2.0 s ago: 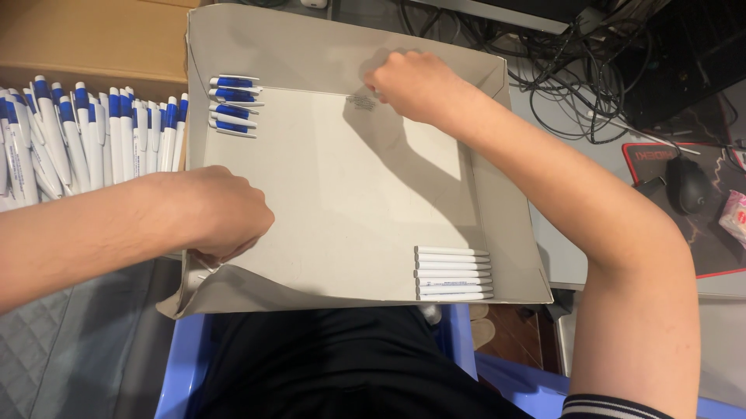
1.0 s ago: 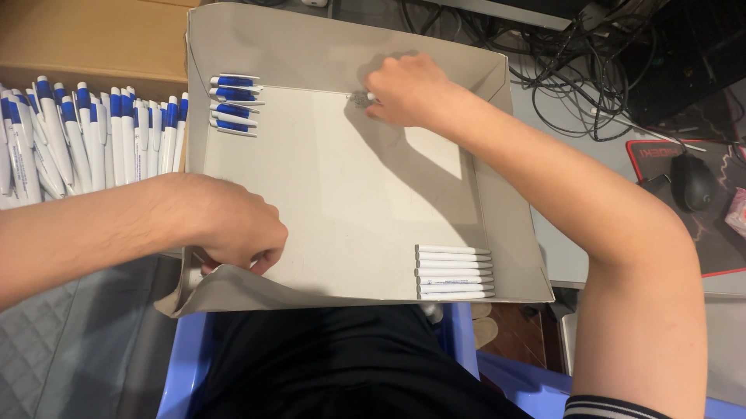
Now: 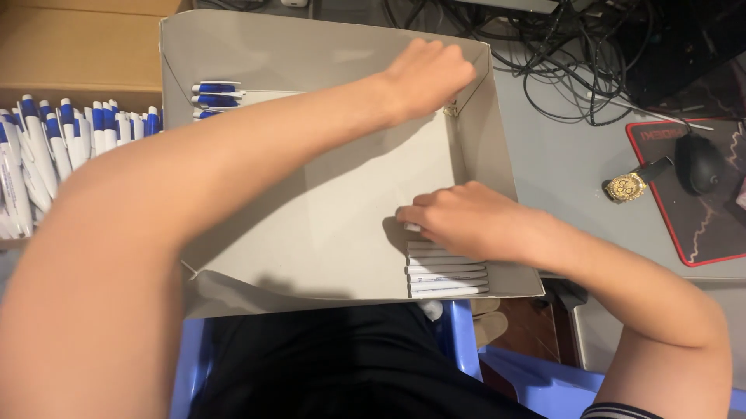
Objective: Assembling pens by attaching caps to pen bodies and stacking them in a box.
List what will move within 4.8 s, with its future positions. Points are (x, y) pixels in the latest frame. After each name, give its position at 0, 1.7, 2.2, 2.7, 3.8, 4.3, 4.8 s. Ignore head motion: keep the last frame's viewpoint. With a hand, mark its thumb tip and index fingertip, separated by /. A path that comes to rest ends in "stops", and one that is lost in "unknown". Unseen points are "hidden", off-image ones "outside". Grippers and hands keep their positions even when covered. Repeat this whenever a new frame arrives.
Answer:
white pen barrel: (417, 228) (444, 238) stops
white printed pen body: hidden (147, 172) (147, 169) (57, 63) (352, 198) (377, 195) (381, 198)
blue pen cap with white clip: hidden (144, 121) (142, 118) hidden (307, 186) (318, 195) (327, 202)
left hand: (422, 85)/(434, 89) (152, 125)/(135, 116) (154, 119)/(140, 117) (69, 66)/(54, 55) (307, 195)/(294, 189) (321, 214)/(307, 195) (325, 218)/(331, 209)

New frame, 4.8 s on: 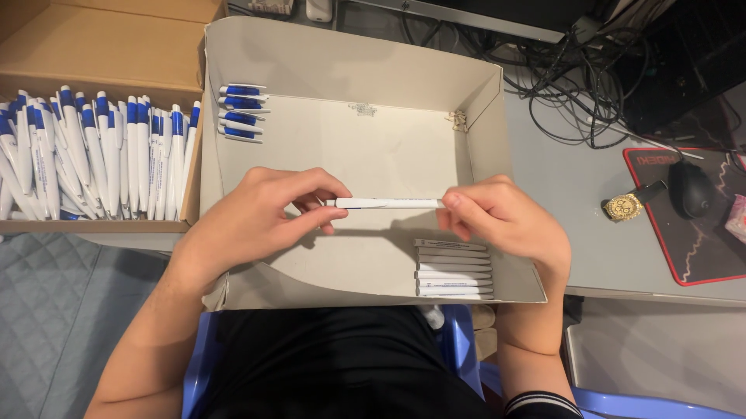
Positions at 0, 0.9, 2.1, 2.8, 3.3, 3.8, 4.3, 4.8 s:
left hand: (342, 216)/(348, 209) (333, 207)/(358, 192) (344, 219)/(351, 209) (331, 205)/(354, 193) (339, 204)/(358, 196) (344, 217)/(349, 208) (336, 214)/(343, 221) (335, 207)/(332, 237)
right hand: (448, 198)/(450, 234) (438, 207)/(431, 220) (444, 198)/(442, 223) (436, 210)/(435, 213) (435, 213)/(434, 210) (443, 200)/(441, 223) (445, 205)/(429, 215) (441, 215)/(425, 208)

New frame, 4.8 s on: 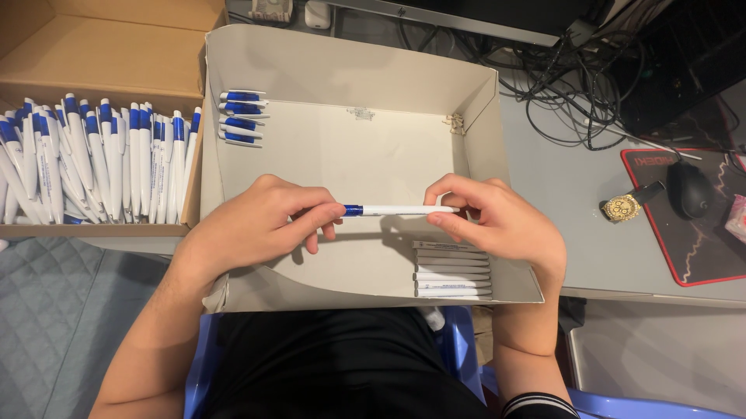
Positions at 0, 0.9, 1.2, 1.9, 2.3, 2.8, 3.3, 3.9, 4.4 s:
white printed pen body: (396, 209) (396, 207) (396, 207) (396, 203) (396, 207) (398, 207) (408, 194) (401, 212) (401, 216)
blue pen cap with white clip: (349, 211) (345, 207) (345, 207) (345, 199) (345, 204) (347, 204) (335, 179) (362, 118) (463, 102)
left hand: (332, 209)/(329, 239) (333, 219)/(349, 206) (332, 213)/(346, 217) (341, 226)/(357, 190) (333, 215)/(350, 208) (331, 204)/(337, 225) (326, 179)/(341, 174) (347, 131)/(353, 124) (431, 93)/(441, 100)
right hand: (437, 216)/(421, 210) (441, 198)/(439, 224) (441, 208)/(426, 217) (442, 201)/(428, 217) (441, 204)/(431, 220) (437, 215)/(424, 213) (443, 207)/(425, 207) (435, 217)/(428, 216) (434, 219)/(428, 218)

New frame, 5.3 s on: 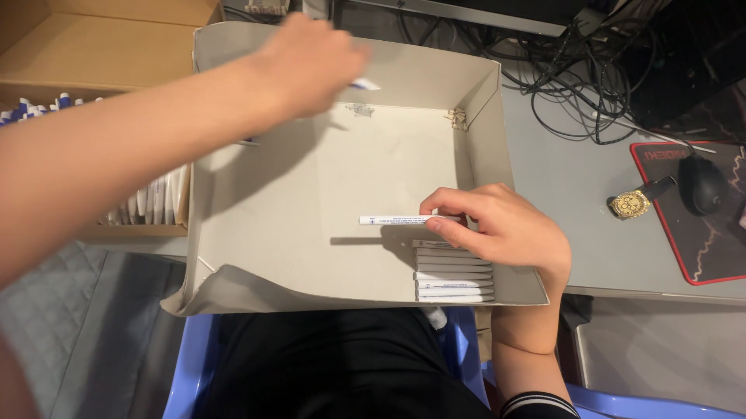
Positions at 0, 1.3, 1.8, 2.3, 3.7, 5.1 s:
white printed pen body: (400, 220) (400, 215) (405, 203) (426, 215) stops
blue pen cap with white clip: (361, 84) hidden (236, 94) stops
left hand: (322, 73)/(338, 72) (252, 86)/(255, 94) (371, 206)/(361, 203) (357, 209)/(382, 209) (296, 173)/(298, 188) (230, 245)/(227, 253)
right hand: (433, 222)/(427, 220) (434, 219)/(427, 217) (433, 211)/(429, 212) (429, 224)/(414, 212) (433, 217)/(422, 209) (439, 217)/(421, 211)

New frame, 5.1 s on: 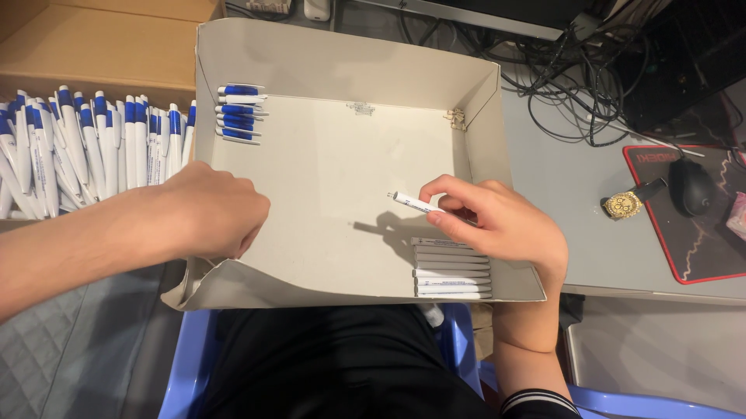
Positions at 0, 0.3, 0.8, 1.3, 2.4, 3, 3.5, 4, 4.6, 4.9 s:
white printed pen body: (427, 207) (424, 209) (425, 212) (429, 219) (459, 287) (433, 292) stops
small metal spring: (389, 196) (388, 200) (384, 210) hidden hidden hidden hidden hidden hidden hidden
white pen with blue cap: hidden hidden hidden hidden hidden hidden hidden hidden (170, 150) (222, 164)
left hand: (230, 241)/(226, 249) (223, 241)/(219, 259) (367, 219)/(363, 206) (356, 178)/(347, 175) (343, 82)/(317, 72) (130, 119)/(107, 106) (135, 122)/(122, 106) (147, 107)/(129, 94) (177, 105)/(167, 109) unknown
right hand: (440, 214)/(422, 209) (439, 214)/(422, 212) (434, 215)/(415, 215) (431, 225)/(426, 226) (438, 287)/(458, 271) (424, 270)/(469, 258) (421, 256)/(427, 255) (422, 253)/(417, 248) stops

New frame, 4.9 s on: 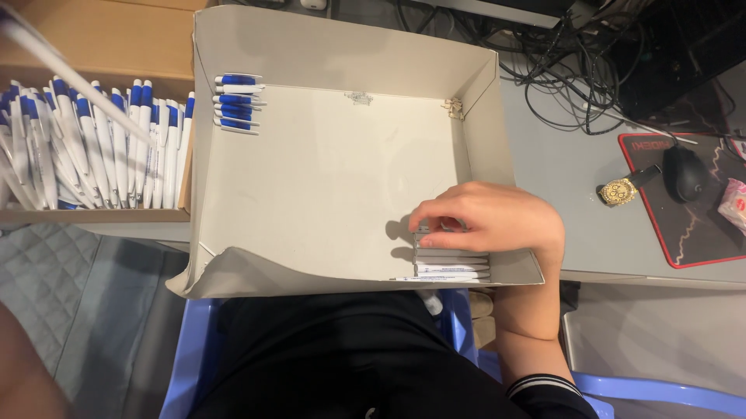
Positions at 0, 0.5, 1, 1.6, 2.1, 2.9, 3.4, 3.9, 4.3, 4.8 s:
white pen with blue cap: (222, 156) (356, 187) (378, 205) (380, 188) (384, 194) stops
right hand: (422, 242)/(418, 236) (424, 234)/(407, 198) (422, 225)/(418, 213) (437, 190)/(453, 217) (440, 187)/(471, 216) (440, 190)/(467, 214) (436, 187)/(462, 219) (438, 188)/(441, 213) (439, 194)/(427, 205) (439, 199)/(425, 198)

